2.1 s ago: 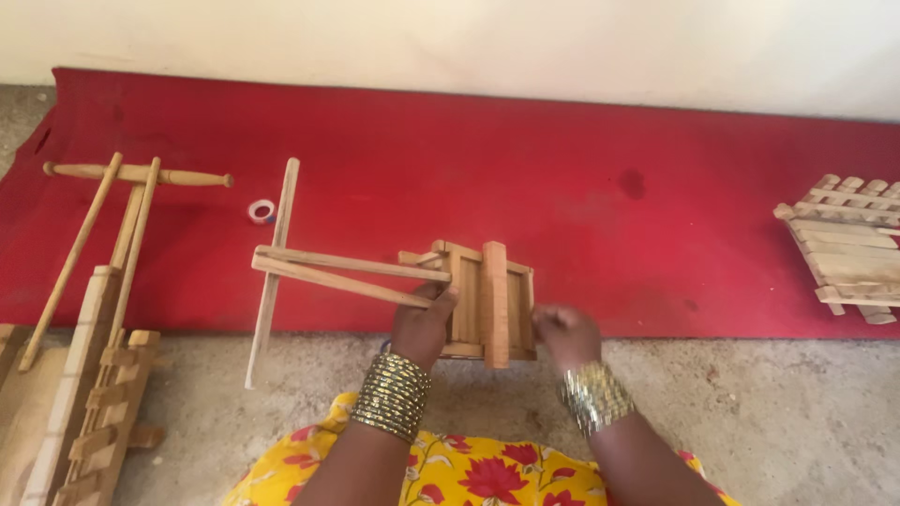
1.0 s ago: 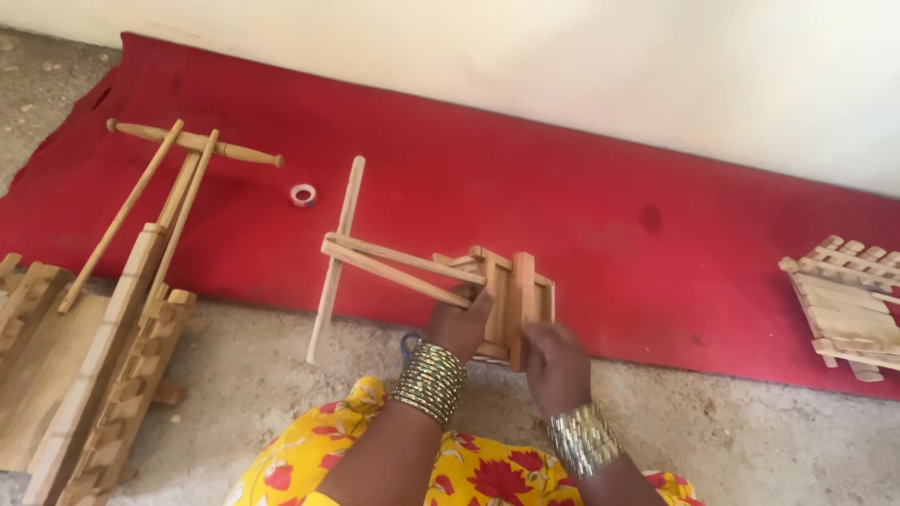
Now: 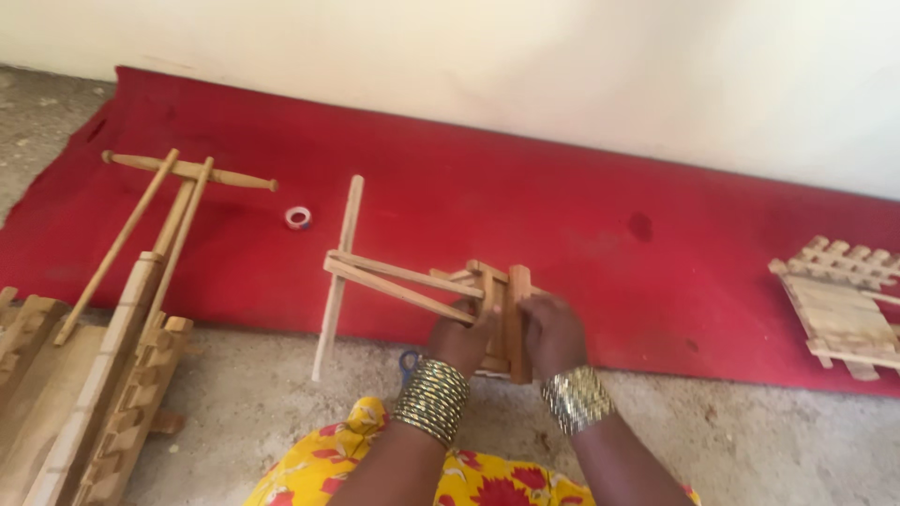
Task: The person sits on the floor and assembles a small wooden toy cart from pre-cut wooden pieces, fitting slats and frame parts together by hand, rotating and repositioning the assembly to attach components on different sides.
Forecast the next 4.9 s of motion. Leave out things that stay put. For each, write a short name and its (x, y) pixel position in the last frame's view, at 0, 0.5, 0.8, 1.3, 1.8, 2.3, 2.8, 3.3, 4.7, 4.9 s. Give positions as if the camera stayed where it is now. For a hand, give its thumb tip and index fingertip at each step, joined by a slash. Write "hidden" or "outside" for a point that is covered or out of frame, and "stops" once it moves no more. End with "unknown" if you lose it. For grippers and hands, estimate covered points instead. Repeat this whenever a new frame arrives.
small wooden toy cart with ladder-like side rails: (496, 315) (500, 316) (503, 313) (513, 311) (524, 322) (516, 312) (509, 316) (502, 311) (486, 332) (480, 316)
left hand: (495, 310)/(485, 314) (501, 308)/(488, 307) (504, 311)/(493, 307) (512, 309)/(506, 314) (518, 315)/(525, 313) (498, 302)/(504, 311) (500, 307)/(508, 304) (494, 308)/(490, 344) (504, 343)/(499, 343) (482, 319)/(463, 295)
right hand: (534, 309)/(524, 305) (539, 357)/(527, 343) (535, 292)/(537, 298) (546, 275)/(532, 269) (553, 295)/(543, 284) (530, 341)/(517, 329) (537, 295)/(531, 286) (522, 330)/(518, 314) (538, 328)/(533, 317) (526, 334)/(521, 326)

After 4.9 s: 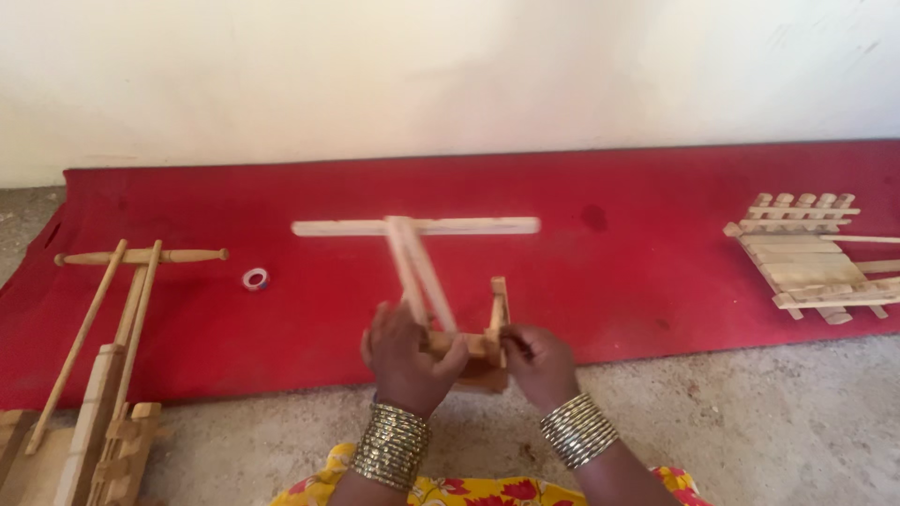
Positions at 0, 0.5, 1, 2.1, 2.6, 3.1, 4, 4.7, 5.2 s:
small wooden toy cart with ladder-like side rails: (454, 337) (445, 325) (458, 335) (455, 334) (440, 327) (445, 338) (445, 335) (435, 333) (432, 334)
left hand: (454, 341)/(429, 321) (436, 320)/(421, 326) (461, 329)/(443, 319) (448, 321)/(432, 318) (441, 320)/(416, 319) (442, 316)/(408, 311) (431, 337)/(424, 337) (417, 334)/(409, 335) (414, 332)/(407, 335)
right hand: (506, 346)/(500, 338) (521, 326)/(515, 314) (515, 313)/(517, 307) (510, 358)/(498, 343) (480, 350)/(479, 339) (478, 355)/(471, 347) (486, 347)/(483, 336) (468, 363)/(464, 355) (476, 355)/(474, 348)

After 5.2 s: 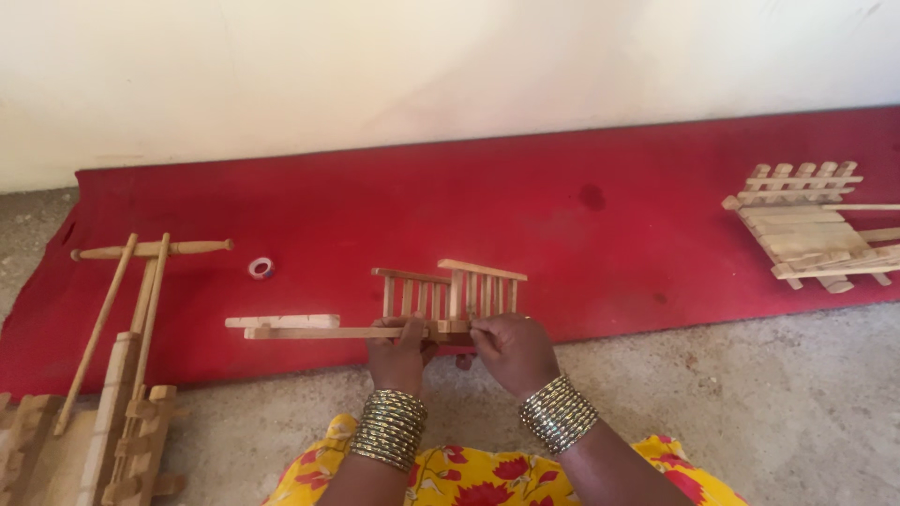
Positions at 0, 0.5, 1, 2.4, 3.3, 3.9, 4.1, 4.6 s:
left hand: (417, 315)/(410, 319) (407, 315)/(389, 315) (408, 313)/(391, 312) (429, 314)/(403, 305) (418, 319)/(393, 300) (408, 313)/(391, 294) (416, 317)/(399, 292) (403, 315)/(387, 293)
right hand: (478, 335)/(475, 329) (500, 324)/(497, 321) (525, 313)/(525, 308) (498, 336)/(488, 323) (530, 310)/(525, 303) (526, 335)/(516, 320) (500, 349)/(478, 332) (502, 347)/(484, 332)

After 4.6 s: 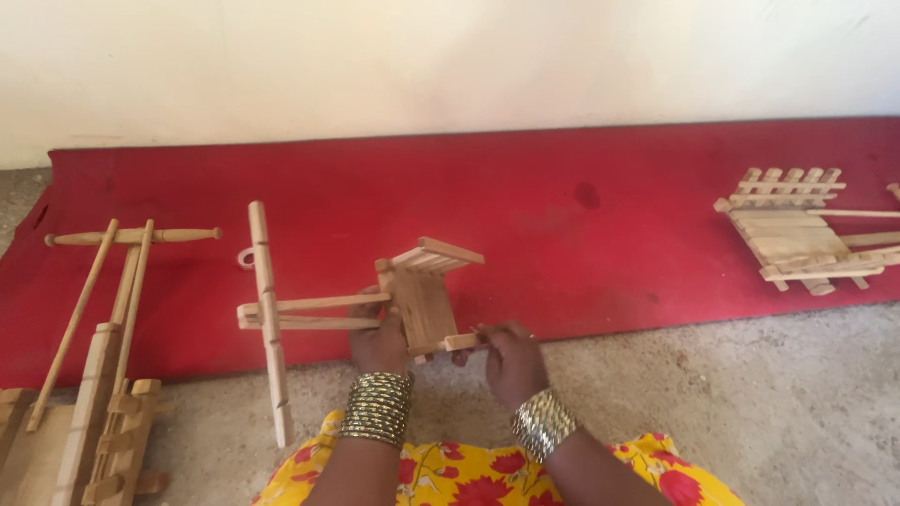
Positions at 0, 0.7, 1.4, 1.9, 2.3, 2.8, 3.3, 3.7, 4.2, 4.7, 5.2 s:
small wooden toy cart with ladder-like side rails: (415, 306) (402, 304) (410, 310) (423, 310) (440, 313) (465, 314) (481, 306) (481, 314) (471, 311) (459, 298) (465, 311)
left hand: (395, 309)/(380, 287) (389, 310)/(366, 293) (392, 322)/(374, 296) (403, 319)/(390, 290) (422, 315)/(419, 290) (468, 314)/(470, 300) (476, 299)/(491, 308) (477, 303)/(493, 301) (473, 306)/(490, 307) (433, 301)/(461, 290) (451, 304)/(459, 305)
right hand: (495, 343)/(478, 328) (467, 335)/(459, 313) (475, 349)/(460, 336) (472, 366)/(459, 351) (502, 320)/(493, 313) (472, 303)/(473, 298) (482, 299)/(478, 296) (480, 310)/(477, 303) (469, 320)/(472, 313) (452, 322)/(446, 309) (530, 272)/(526, 262)

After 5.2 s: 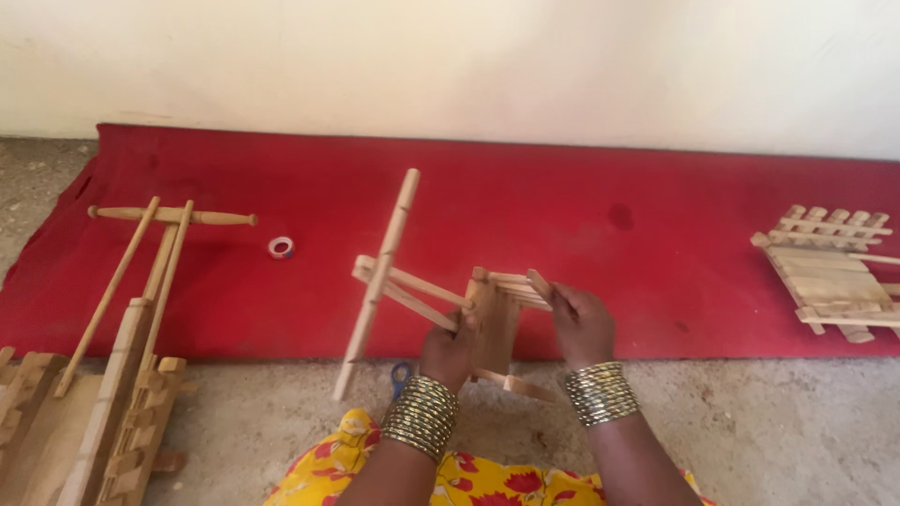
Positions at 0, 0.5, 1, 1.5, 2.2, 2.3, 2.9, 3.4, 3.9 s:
small wooden toy cart with ladder-like side rails: (485, 320) (483, 314) (464, 267) (178, 386) (65, 434) (71, 432) (47, 451) hidden hidden
left hand: (472, 312)/(478, 314) (461, 310)/(474, 307) (434, 263)/(450, 258) (194, 396)/(219, 373) (85, 458)/(133, 428) (90, 459)/(143, 418) (99, 485)/(117, 461) (376, 371)/(384, 350) (664, 331)/(666, 327)
right hand: (556, 288)/(552, 278) (564, 293)/(565, 285) (587, 294)/(584, 282) (336, 334)/(347, 283) (229, 422)/(207, 386) (238, 427)/(220, 392) (191, 440)/(199, 418) (336, 395)/(325, 383) (725, 340)/(712, 339)

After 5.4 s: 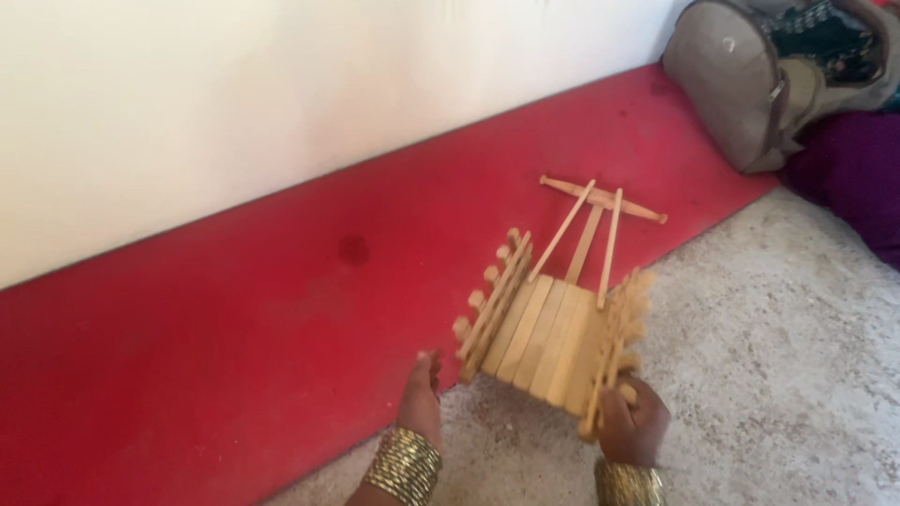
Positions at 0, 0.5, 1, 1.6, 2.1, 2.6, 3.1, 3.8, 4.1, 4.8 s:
wooden toy cart with plank bed and chunky side pegs: (554, 332) (434, 403) (191, 478) (226, 446) (220, 448) (219, 448) (219, 450) (214, 452) (227, 442) (228, 438)
left hand: (420, 351)/(438, 347) (368, 463)/(392, 441) outside (272, 479)/(234, 430) (260, 491)/(229, 454) (252, 496)/(225, 450) (252, 500)/(226, 453) (248, 503)/(220, 459) (269, 496)/(234, 458) (275, 503)/(241, 466)
right hand: (610, 389)/(613, 382) (543, 467)/(534, 458) (363, 429)/(362, 416) (332, 440)/(324, 433) (302, 480)/(293, 475) (308, 476)/(296, 464) (308, 467)/(307, 462) (283, 494)/(276, 488) (304, 458)/(294, 449) (280, 470)/(275, 464)

